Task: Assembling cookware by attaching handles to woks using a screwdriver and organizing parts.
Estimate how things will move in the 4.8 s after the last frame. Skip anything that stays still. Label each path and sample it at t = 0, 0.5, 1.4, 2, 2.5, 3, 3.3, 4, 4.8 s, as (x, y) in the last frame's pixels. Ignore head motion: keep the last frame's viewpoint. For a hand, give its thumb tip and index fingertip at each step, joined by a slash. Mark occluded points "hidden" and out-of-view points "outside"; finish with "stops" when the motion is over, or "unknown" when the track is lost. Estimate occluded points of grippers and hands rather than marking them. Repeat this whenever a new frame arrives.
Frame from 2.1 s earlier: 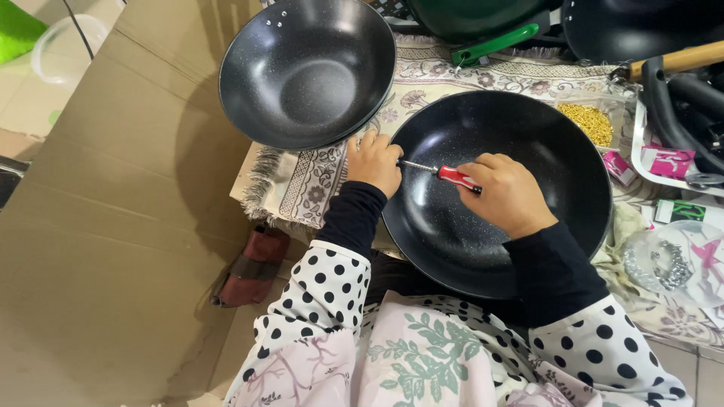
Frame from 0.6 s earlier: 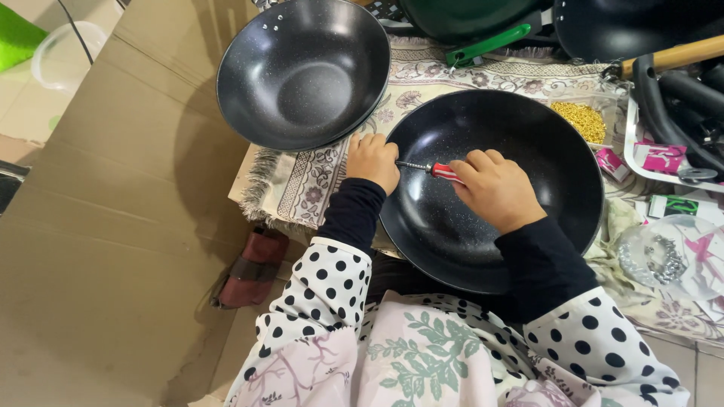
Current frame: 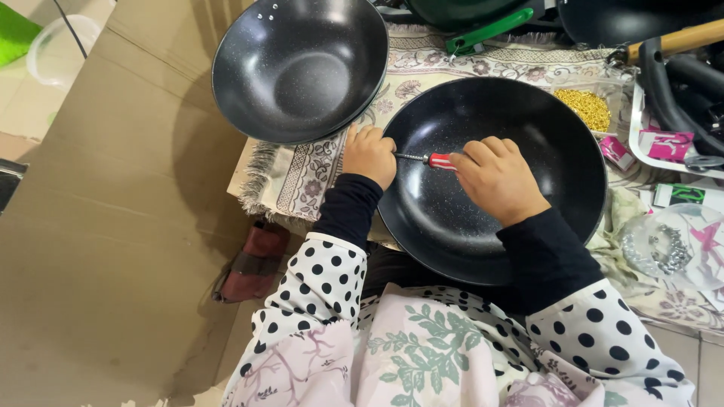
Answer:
red flag-patterned screwdriver: (445, 162) (445, 168) (448, 164) (460, 158) (447, 173) (444, 179) (443, 178) (439, 181) (440, 171)
left hand: (388, 149)/(390, 152) (390, 148)/(389, 152) (391, 147)/(390, 152) (381, 156)/(383, 142) (384, 166)/(385, 150) stops
right hand: (457, 168)/(459, 163) (455, 179)/(455, 162) (455, 176)/(454, 160) (469, 173)/(470, 156) (457, 184)/(455, 170) (453, 188)/(452, 175) (451, 188)/(450, 174) (453, 191)/(453, 171) (463, 180)/(469, 166)

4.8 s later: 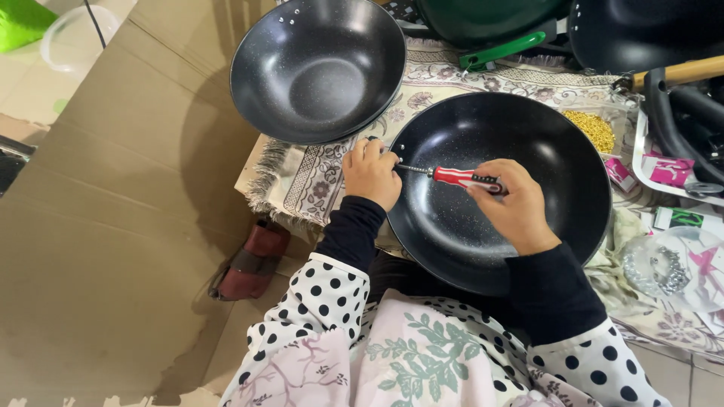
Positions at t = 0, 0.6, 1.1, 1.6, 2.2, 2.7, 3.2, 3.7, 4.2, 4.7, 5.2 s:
red flag-patterned screwdriver: (450, 176) (450, 175) (450, 174) (450, 173) (448, 170) (448, 171) (470, 160) (453, 175) stops
left hand: (391, 173)/(393, 163) (391, 174)/(393, 164) (391, 175)/(393, 164) (390, 174)/(393, 163) (391, 172)/(394, 161) (390, 173)/(392, 163) (384, 175)/(370, 160) (391, 186)/(381, 164) (398, 165)/(390, 160) (394, 161)/(382, 160) (392, 162)/(384, 160)
right hand: (472, 187)/(479, 174) (477, 187)/(475, 170) (475, 185)/(478, 162) (474, 182)/(482, 164) (476, 181)/(483, 159) (474, 178)/(485, 159) (505, 175)/(517, 155) (487, 186)/(495, 165) (489, 188)/(496, 169) (482, 184)/(493, 167) (479, 180)/(491, 167)

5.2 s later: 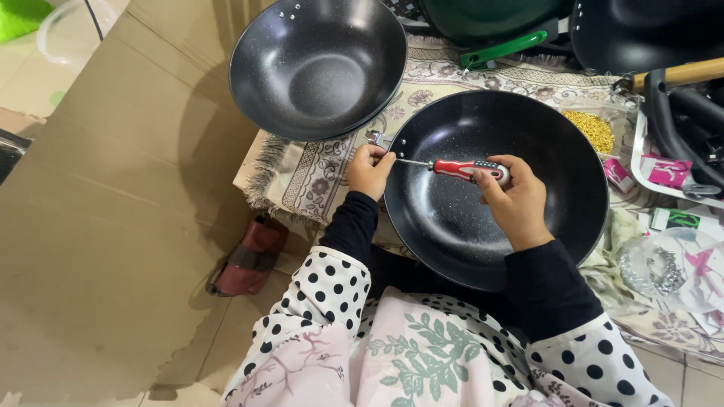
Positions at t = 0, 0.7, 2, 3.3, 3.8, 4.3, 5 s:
red flag-patterned screwdriver: (450, 168) (450, 169) (626, 194) outside stops
left hand: (392, 154)/(384, 153) (391, 154)/(384, 153) (524, 214)/(525, 196) (548, 226)/(537, 223) (448, 255)/(437, 245) (399, 161)/(404, 143) (405, 248)/(388, 243)
right hand: (480, 172)/(492, 160) (478, 170)/(490, 163) (658, 219)/(690, 199) (708, 219)/(719, 204) (515, 277)/(526, 271) (527, 289)/(530, 284) (558, 265)/(554, 257)

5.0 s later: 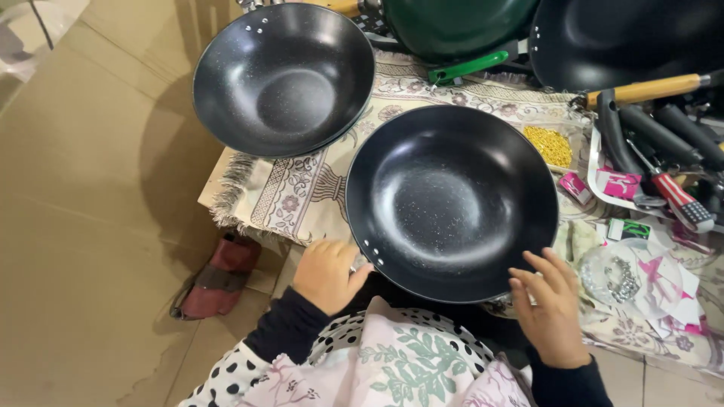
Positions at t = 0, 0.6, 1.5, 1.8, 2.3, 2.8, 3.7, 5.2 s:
black speckled wok with metal handle bracket: (451, 205) (441, 205) (436, 206) (428, 208) (419, 215) (420, 205) stops
red flag-patterned screwdriver: (670, 190) (670, 190) (670, 190) (670, 190) (670, 190) (670, 190) (670, 190) (690, 194)
left hand: (372, 266)/(356, 261) (426, 336)/(428, 320) (401, 293)/(391, 278) (415, 320)/(423, 301) (433, 326)/(437, 313) (512, 313)/(522, 292) (604, 200)/(618, 158) (604, 199)/(622, 144)
right hand: (518, 278)/(514, 270) (522, 276)/(516, 261) (533, 310)/(535, 292) (560, 271)/(572, 254) (556, 238)/(566, 222) (545, 266)/(564, 247) (667, 158)/(689, 133) (691, 203)/(701, 187)

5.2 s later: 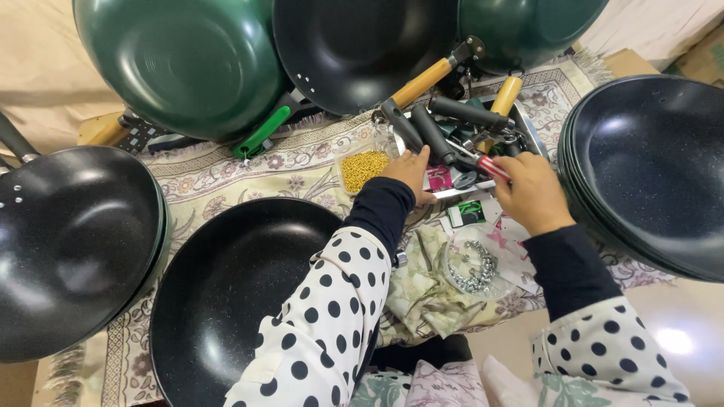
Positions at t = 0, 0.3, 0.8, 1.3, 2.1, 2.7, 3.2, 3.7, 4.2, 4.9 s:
red flag-patterned screwdriver: (491, 168) (501, 162) hidden hidden (469, 169) stops
straight black wok handle: (431, 133) (431, 133) (431, 133) (443, 137) (460, 331) outside outside outside (390, 394) (467, 331)
left hand: (436, 201)/(425, 147) (437, 202)/(425, 151) (438, 198)/(426, 158) (438, 199)/(427, 162) (461, 331)/(471, 288) outside/(346, 370) outside/(361, 371) outside/(365, 373) (366, 402)/(372, 365) (404, 265)/(394, 248)
right hand: (495, 176)/(493, 161) (509, 171)/(508, 160) (460, 159)/(465, 148) (459, 156)/(463, 139) (473, 320)/(481, 299) outside/(394, 366) (400, 392)/(395, 355) (405, 385)/(394, 349) (419, 372)/(415, 344) (480, 330)/(485, 311)

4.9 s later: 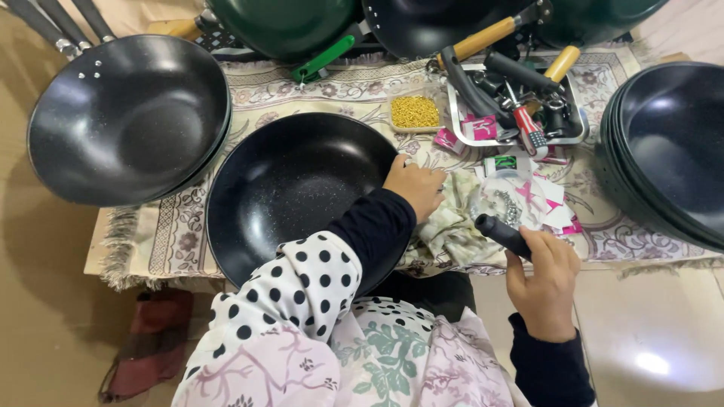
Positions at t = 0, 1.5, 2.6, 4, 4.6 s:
straight black wok handle: (508, 237) (472, 258) (462, 265) (467, 252) (463, 244)
left hand: (443, 197)/(436, 181) (440, 245)/(451, 218) (453, 264)/(455, 242) (431, 241)/(431, 221) (430, 241)/(431, 221)
right hand: (513, 250)/(523, 230) (472, 272)/(475, 246) (461, 280)/(473, 250) (466, 262)/(474, 240) (464, 255)/(469, 234)

